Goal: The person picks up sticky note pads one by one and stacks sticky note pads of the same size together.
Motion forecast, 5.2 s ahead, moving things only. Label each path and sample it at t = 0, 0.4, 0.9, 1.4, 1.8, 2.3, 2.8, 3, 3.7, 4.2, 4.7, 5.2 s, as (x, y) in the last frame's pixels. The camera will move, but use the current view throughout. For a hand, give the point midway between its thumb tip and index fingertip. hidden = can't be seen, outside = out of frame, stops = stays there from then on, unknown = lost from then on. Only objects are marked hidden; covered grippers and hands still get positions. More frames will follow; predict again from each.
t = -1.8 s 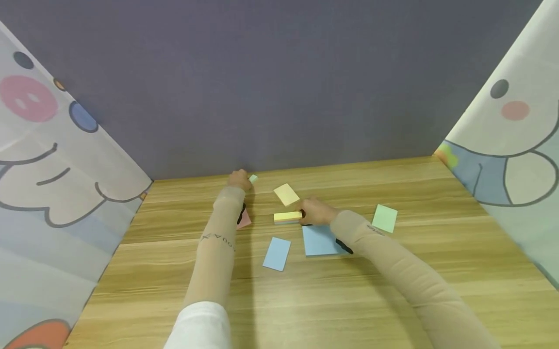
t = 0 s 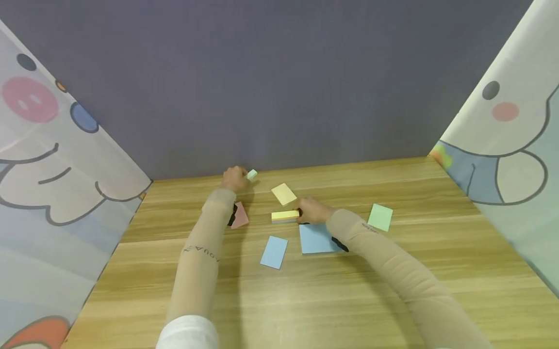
narrow green sticky note pad: (248, 177) (247, 178) (253, 179) (263, 186) (270, 193) (277, 204) (282, 209) stops
left hand: (243, 178) (242, 179) (249, 182) (260, 189) (268, 198) (274, 208) (279, 214) (280, 216) (283, 218) (284, 218) (281, 216) (271, 216)
right hand: (296, 224) (297, 224) (297, 224) (297, 224) (296, 225) (295, 224) (295, 223) (295, 223) (296, 223) (295, 223) (294, 222) (289, 215)

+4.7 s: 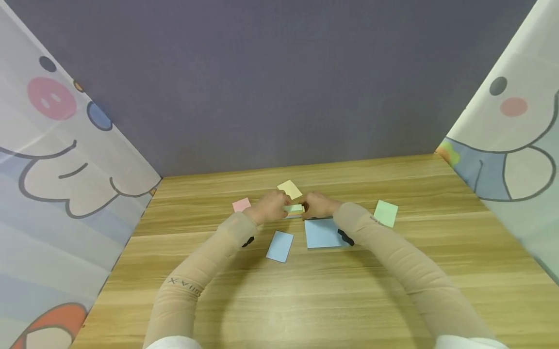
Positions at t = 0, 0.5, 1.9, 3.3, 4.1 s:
left hand: (287, 211) (277, 211) (280, 212) (281, 216) (275, 217)

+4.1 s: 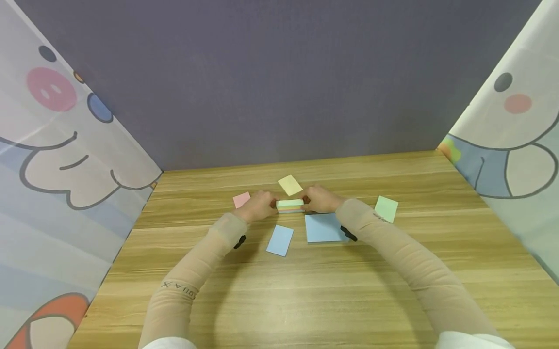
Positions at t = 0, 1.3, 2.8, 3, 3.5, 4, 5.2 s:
left hand: (275, 212) (268, 207) (271, 251) (274, 247) (276, 242) stops
right hand: (300, 209) (305, 201) (293, 248) (295, 245) (291, 246) stops

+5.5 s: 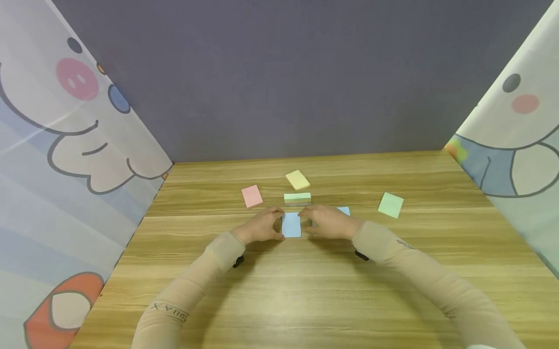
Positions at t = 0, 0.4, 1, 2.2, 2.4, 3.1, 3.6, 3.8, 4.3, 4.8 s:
right hand: (303, 227) (321, 215) (344, 204) (378, 201) (383, 202) (390, 207) stops

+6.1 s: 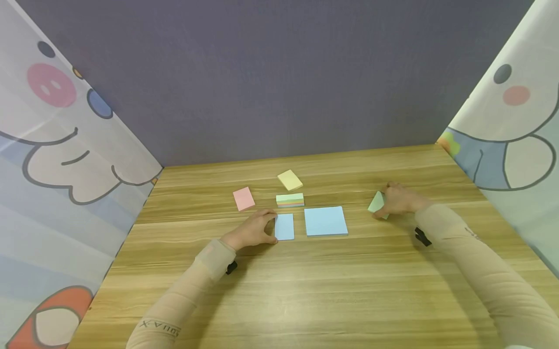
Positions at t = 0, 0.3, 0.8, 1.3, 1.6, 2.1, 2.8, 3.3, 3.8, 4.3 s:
wider green sticky note pad: (379, 205) (379, 205) (379, 206) (379, 206) (379, 206) (377, 205) (377, 204) (374, 202) (363, 199) (352, 197)
right hand: (381, 204) (381, 204) (381, 206) (382, 207) (381, 207) (380, 205) (380, 202) (376, 200) (364, 197) (352, 196)

